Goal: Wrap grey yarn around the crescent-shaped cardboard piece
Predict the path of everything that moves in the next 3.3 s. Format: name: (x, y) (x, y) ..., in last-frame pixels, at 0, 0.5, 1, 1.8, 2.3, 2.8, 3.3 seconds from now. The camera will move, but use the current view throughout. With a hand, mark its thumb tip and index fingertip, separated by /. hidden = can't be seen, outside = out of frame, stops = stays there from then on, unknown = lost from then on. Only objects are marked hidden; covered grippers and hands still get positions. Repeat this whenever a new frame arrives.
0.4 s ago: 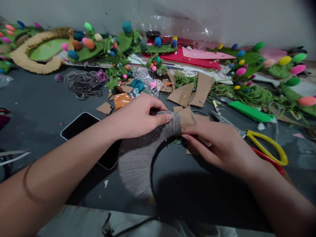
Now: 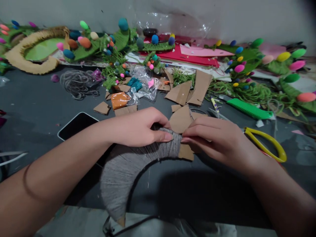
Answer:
yarn-wrapped cardboard crescent: (138, 158) (149, 154) (146, 128) (152, 135) (152, 141) (157, 132) (158, 128)
grey yarn strand: (181, 139) (189, 128) (191, 116) (188, 126) (192, 123) (193, 115) (191, 117)
left hand: (174, 138)/(167, 138) (181, 135)/(176, 134) (185, 114)/(181, 112) (184, 117)/(179, 118) (185, 134)/(187, 128) (188, 113)/(184, 112) (187, 102)/(180, 103)
right hand: (187, 144)/(185, 143) (190, 128)/(190, 133) (190, 121)/(189, 122) (193, 132)/(193, 132) (193, 128)/(196, 126) (198, 118)/(194, 122) (196, 123)/(192, 123)

